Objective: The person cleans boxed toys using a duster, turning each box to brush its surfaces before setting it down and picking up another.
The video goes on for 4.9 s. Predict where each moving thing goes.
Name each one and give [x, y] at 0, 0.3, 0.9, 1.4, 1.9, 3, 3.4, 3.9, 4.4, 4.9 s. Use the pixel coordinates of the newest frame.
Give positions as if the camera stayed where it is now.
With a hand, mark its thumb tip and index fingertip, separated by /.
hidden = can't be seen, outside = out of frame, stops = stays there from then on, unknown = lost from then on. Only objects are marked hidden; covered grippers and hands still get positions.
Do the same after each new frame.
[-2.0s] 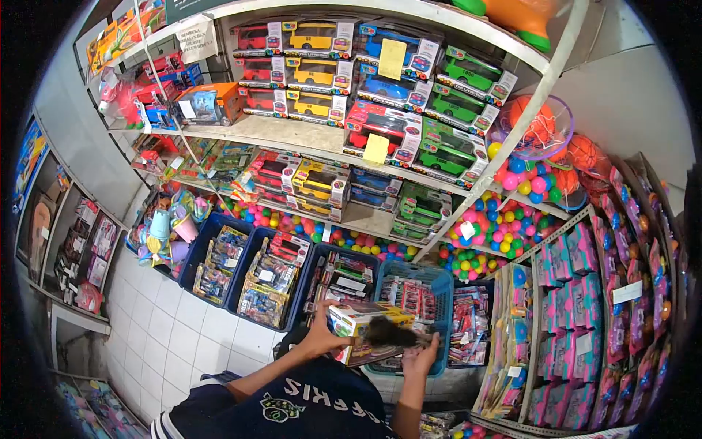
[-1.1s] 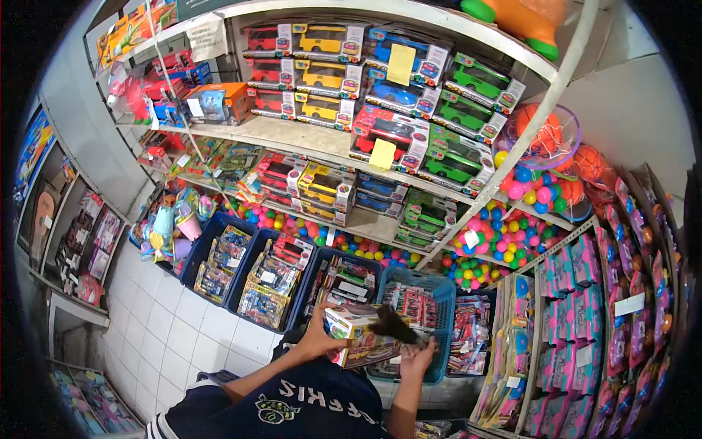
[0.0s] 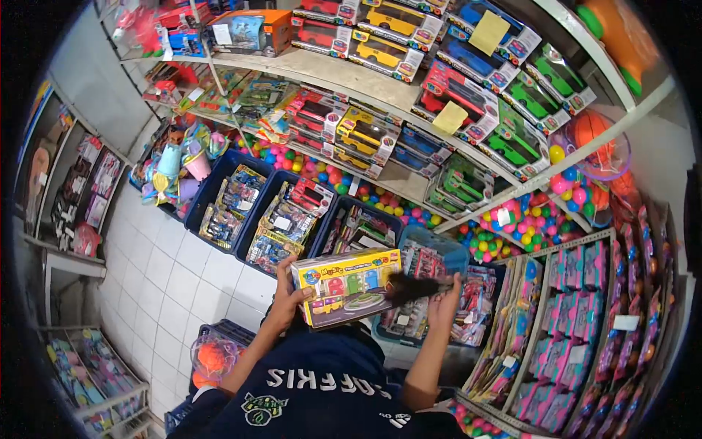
black feather duster: [416, 289] [398, 277] [320, 242] [238, 257] [217, 254] [226, 262] [257, 287] [330, 303] [415, 321] [463, 313]
yellow toy bus box: [347, 288] [317, 276] [223, 254] [186, 237] [184, 249] [198, 271] [209, 277] [258, 280] [364, 316] [395, 317]
left hand: [309, 289]/[292, 255] [267, 277]/[266, 239] [177, 256]/[196, 214] [173, 274]/[169, 206] [170, 287]/[167, 218] [179, 304]/[182, 224] [187, 309]/[190, 229] [224, 303]/[244, 217] [321, 331]/[346, 235] [343, 326]/[352, 234]
right hand: [459, 274]/[448, 280] [443, 263]/[431, 263] [359, 207]/[352, 216] [283, 203]/[276, 217] [260, 208]/[251, 222] [274, 228]/[264, 240] [309, 255]/[302, 263] [383, 316]/[373, 319] [462, 333]/[451, 332] [510, 322]/[495, 323]

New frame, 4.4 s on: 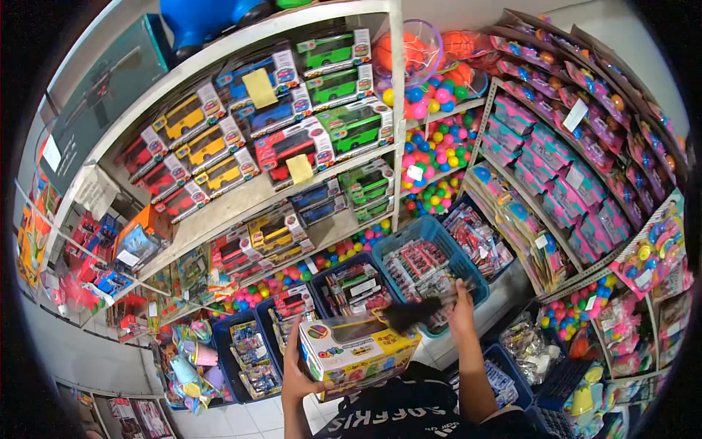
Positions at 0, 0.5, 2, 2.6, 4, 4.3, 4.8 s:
black feather duster: [420, 311] [439, 272] [456, 289] [440, 341] [289, 390] [268, 391] [269, 394]
yellow toy bus box: [358, 350] [381, 330] [382, 330] [365, 344] [274, 416] [267, 421] [268, 418]
left hand: [337, 383]/[300, 317] [340, 370]/[304, 312] [315, 344]/[338, 313] [298, 355]/[321, 328] [236, 428]/[247, 410] [235, 438]/[243, 417] [237, 435]/[245, 417]
right hand: [459, 282]/[452, 289] [479, 239]/[471, 251] [499, 240]/[488, 253] [475, 255]/[461, 271] [302, 359]/[298, 369] [275, 363]/[277, 371] [271, 366]/[274, 375]

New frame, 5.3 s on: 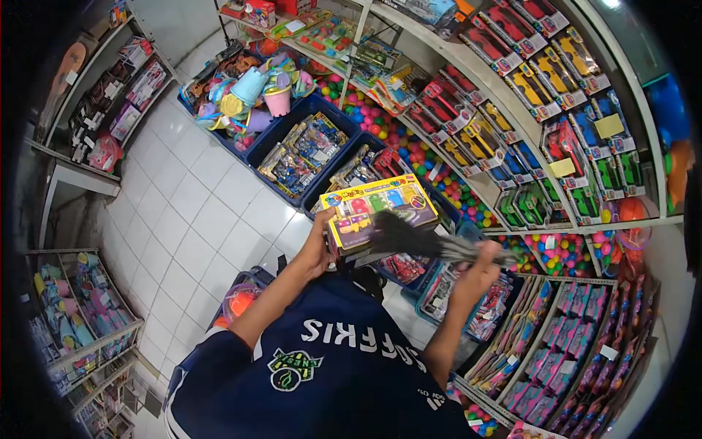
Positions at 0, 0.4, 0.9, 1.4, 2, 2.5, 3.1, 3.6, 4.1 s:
black feather duster: [426, 244] [396, 252] [422, 265] [432, 268] [440, 280] [494, 299] [501, 316] [501, 308] [506, 298]
yellow toy bus box: [378, 215] [379, 211] [388, 218] [391, 223] [411, 238] [467, 266] [492, 289] [487, 282] [497, 282]
left hand: [330, 207]/[347, 215] [325, 201]/[355, 223] [338, 194]/[370, 215] [341, 200]/[374, 222] [375, 215]/[396, 240] [449, 242]/[455, 262] [481, 273]/[478, 286] [474, 271]/[472, 281] [485, 271]/[485, 279]
right hand: [492, 243]/[475, 248] [460, 247]/[444, 253] [478, 265]/[464, 268] [485, 272]/[469, 273] [480, 280]/[468, 284] [523, 315]/[507, 313] [528, 315]/[515, 314] [529, 306]/[518, 306] [530, 303]/[517, 301]

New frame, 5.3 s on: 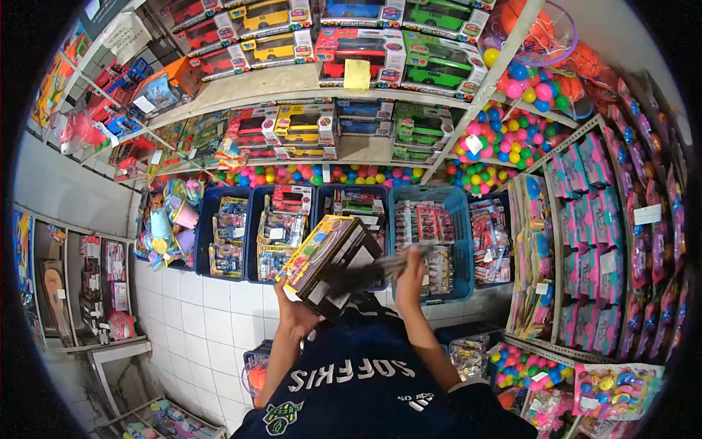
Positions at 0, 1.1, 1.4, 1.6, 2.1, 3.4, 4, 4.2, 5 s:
black feather duster: [370, 273] [407, 258] [418, 261] [386, 296] [380, 289] [258, 306] [244, 288] [260, 293] [261, 317]
yellow toy bus box: [330, 267] [352, 267] [359, 272] [354, 278] [337, 281] [238, 263] [226, 285] [216, 284] [214, 297]
left hand: [281, 276]/[321, 276] [301, 271]/[345, 271] [298, 272]/[351, 277] [298, 281]/[342, 284] [280, 289]/[327, 289] [202, 282]/[233, 272] [222, 305]/[197, 273] [224, 320]/[193, 272] [221, 333]/[195, 270]
right hand: [419, 248]/[401, 260] [463, 269]/[447, 261] [458, 271]/[449, 266] [442, 269]/[422, 275] [428, 265]/[414, 273] [286, 276]/[289, 286] [268, 277]/[278, 278] [293, 275]/[293, 282] [287, 269]/[285, 275]

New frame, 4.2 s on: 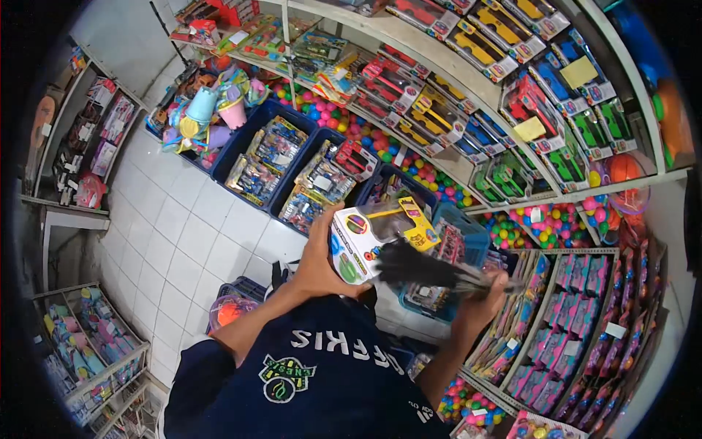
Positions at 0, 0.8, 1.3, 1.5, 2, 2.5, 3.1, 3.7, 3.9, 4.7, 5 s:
black feather duster: [432, 270] [413, 292] [413, 287] [443, 250] [454, 288] [450, 257] [421, 272] hidden hidden [465, 138] [458, 142]
yellow toy bus box: [382, 239] [391, 254] [393, 256] [396, 253] [395, 245] [381, 242] [350, 199] [422, 169] [457, 160] [458, 105] [457, 103]
left hand: [366, 283]/[342, 207] [363, 298]/[375, 213] [362, 299]/[377, 220] [352, 292]/[356, 205] [331, 271]/[333, 177] [295, 213]/[349, 176] [329, 197]/[358, 201] [329, 191]/[344, 207] [272, 249]/[267, 241] [256, 263]/[254, 263] [246, 302]/[245, 299]
right hand: [510, 275]/[490, 276] [487, 263]/[471, 265] [490, 262]/[470, 260] [505, 259]/[487, 262] [508, 270]/[495, 270] [480, 259]/[466, 252] [412, 255]/[429, 237] [397, 214]/[453, 186] [434, 189]/[463, 154] [448, 121]/[452, 98] [439, 123]/[452, 104]

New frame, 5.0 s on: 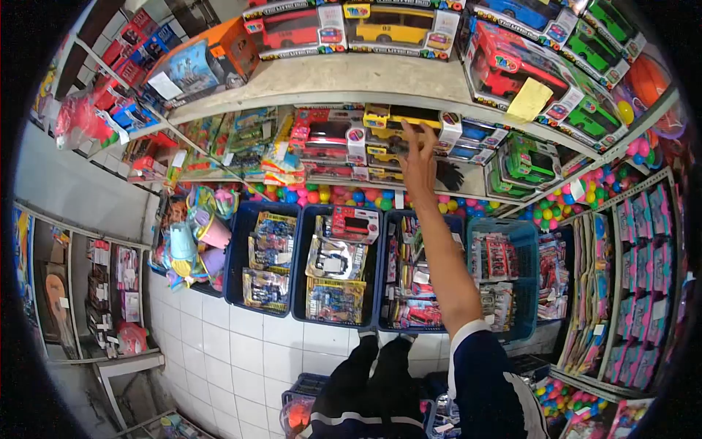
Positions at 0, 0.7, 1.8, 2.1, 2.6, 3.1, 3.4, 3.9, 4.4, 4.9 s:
black feather duster: [443, 173] hidden [416, 286] [408, 341] [449, 390] [512, 367] [484, 374] [387, 383] [410, 391] [429, 405]
green toy bus box: [437, 251] [437, 251] [440, 254] [448, 295] [475, 326] [436, 395] [392, 424] outside outside outside
left hand: [302, 414]/[301, 410] [374, 396]/[354, 378] [379, 402]/[358, 379] [377, 381]/[353, 367] [430, 353]/[422, 331] [402, 429]/[346, 373] outside/[313, 401] outside/[283, 422] outside/[320, 400] outside/[361, 405]
right hand: [407, 159]/[407, 127] [425, 362]/[430, 359] [448, 260]/[437, 263] [456, 309]/[442, 310] [475, 353]/[466, 349] [553, 338]/[537, 333] [596, 336]/[571, 324] [472, 404]/[448, 400] [500, 405]/[478, 409] [510, 409]/[491, 413]

